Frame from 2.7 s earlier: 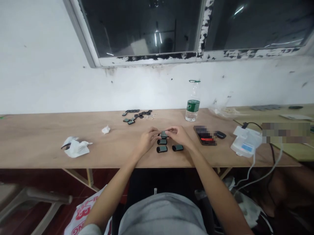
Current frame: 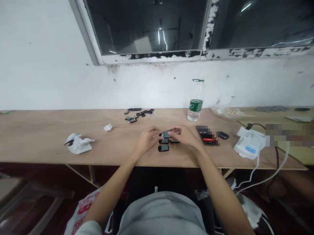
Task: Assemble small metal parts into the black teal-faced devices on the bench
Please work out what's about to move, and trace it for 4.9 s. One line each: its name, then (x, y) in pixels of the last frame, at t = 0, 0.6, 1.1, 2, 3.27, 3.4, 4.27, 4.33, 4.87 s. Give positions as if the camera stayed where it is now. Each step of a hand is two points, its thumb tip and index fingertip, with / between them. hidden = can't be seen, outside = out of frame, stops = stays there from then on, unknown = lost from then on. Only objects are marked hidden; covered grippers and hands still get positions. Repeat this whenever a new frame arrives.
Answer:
black teal-faced device: (166, 135) (164, 138) (172, 138) hidden (179, 146) (179, 146) hidden hidden hidden
black teal-faced device: (163, 148) (163, 148) (163, 148) (163, 149) (163, 135) (162, 135) (162, 148) stops
small metal part: hidden hidden hidden (148, 139) (158, 135) (158, 136) hidden hidden hidden
left hand: (163, 137)/(164, 133) (163, 141)/(159, 135) (157, 136)/(156, 132) (147, 141)/(146, 138) (159, 135)/(161, 134) (160, 136)/(160, 134) (161, 151)/(162, 147) (162, 150)/(162, 146) (149, 141)/(149, 139)
right hand: (167, 134)/(166, 132) (165, 137)/(164, 135) (173, 136)/(172, 135) (166, 147)/(167, 148) (163, 133)/(164, 133) (162, 134)/(164, 133) (167, 138)/(164, 140) (167, 139)/(164, 140) (166, 142)/(166, 141)

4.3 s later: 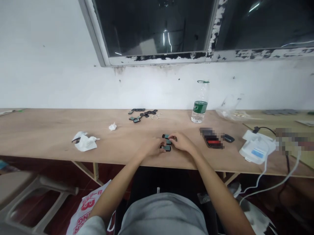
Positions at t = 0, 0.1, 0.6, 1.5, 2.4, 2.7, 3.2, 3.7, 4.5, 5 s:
small metal part: hidden hidden (153, 138) hidden (161, 139) (161, 139) hidden hidden hidden hidden
left hand: (164, 151)/(166, 147) (165, 151)/(165, 147) (153, 141)/(152, 139) (163, 138)/(164, 136) (162, 142)/(160, 138) (163, 143)/(167, 138) (164, 143)/(169, 142) (153, 140)/(156, 137) (158, 137)/(158, 136) (162, 134)/(164, 134)
right hand: (171, 139)/(168, 140) (171, 140)/(168, 141) (170, 142)/(169, 142) (169, 136)/(166, 135) (165, 138)/(163, 137) (166, 138)/(167, 135) (169, 137)/(166, 138) (169, 138)/(165, 138) (168, 136)/(167, 133) (168, 132)/(166, 131)

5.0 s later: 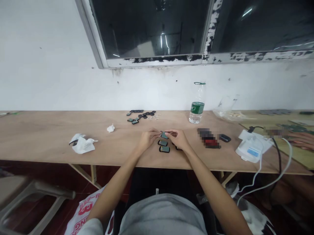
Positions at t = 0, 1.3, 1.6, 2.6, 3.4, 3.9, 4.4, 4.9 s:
black teal-faced device: hidden hidden hidden (177, 142) (177, 142) (177, 142) (177, 142) (173, 135)
left hand: (160, 135)/(163, 135) (165, 151)/(168, 148) (166, 153)/(169, 148) (166, 142)/(169, 141) (167, 145)/(169, 143) (165, 139)/(167, 140) (157, 139)/(157, 143) (163, 135)/(166, 134)
right hand: (166, 133)/(164, 132) (168, 138)/(166, 141) (168, 139)/(163, 139) (180, 147)/(176, 146) (180, 138)/(175, 138) (181, 138)/(179, 140) (178, 142)/(181, 143) (175, 135)/(177, 133)

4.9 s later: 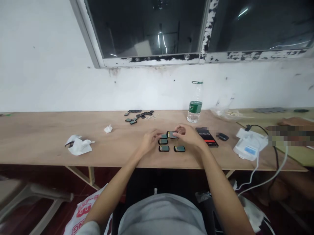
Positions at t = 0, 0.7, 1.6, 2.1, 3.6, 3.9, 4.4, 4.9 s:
black teal-faced device: (171, 134) (167, 134) (165, 136) (176, 139) hidden (177, 142) stops
black teal-faced device: (180, 149) (180, 149) (180, 149) (180, 149) (172, 140) (172, 140) (171, 138) (172, 136)
left hand: (161, 135)/(164, 134) (156, 137)/(166, 131) (162, 139)/(164, 135) (149, 136)/(151, 138) (164, 140)/(171, 136) (165, 140)/(171, 136) (160, 139)/(170, 135) (160, 135)/(163, 132)
right hand: (173, 134)/(175, 133) (168, 133)/(167, 132) (165, 135)/(166, 135) (177, 137)/(177, 136) (172, 139)/(170, 137) (171, 139)/(170, 137) (171, 137)/(170, 136) (173, 136)/(173, 135)

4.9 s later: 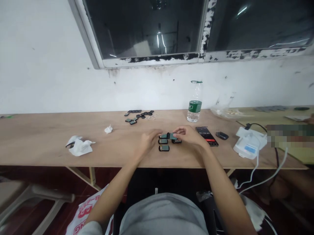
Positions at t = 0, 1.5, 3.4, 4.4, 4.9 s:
left hand: (160, 134)/(164, 131) (155, 141)/(158, 140) unknown
right hand: (173, 136)/(173, 134) (165, 149)/(168, 149) (164, 146)/(164, 147) (165, 141)/(165, 143) (166, 142)/(165, 142)

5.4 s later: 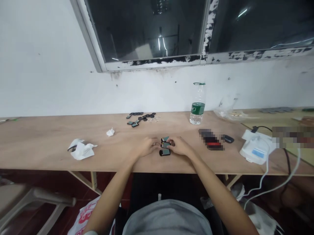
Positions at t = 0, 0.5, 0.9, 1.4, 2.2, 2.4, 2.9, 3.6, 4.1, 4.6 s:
black teal-faced device: (165, 145) (165, 139) (166, 138) (167, 137) (168, 143) stops
black teal-faced device: hidden hidden hidden hidden (177, 138) (179, 138) (185, 137) (169, 136) stops
small metal part: hidden hidden hidden (163, 138) (150, 143) (149, 143) (149, 143) hidden hidden hidden
left hand: (161, 146)/(162, 147) (160, 139)/(165, 137) (158, 139)/(165, 135) (160, 139)/(165, 135) (149, 146)/(151, 139) (148, 145)/(149, 139) (150, 139)/(151, 138) (161, 140)/(169, 139) stops
right hand: (168, 146)/(166, 144) (166, 137)/(167, 136) (166, 137)/(168, 135) (167, 137)/(169, 136) (184, 140)/(175, 138) (184, 139)/(181, 142) (185, 137)/(184, 136) (170, 138)/(168, 136) stops

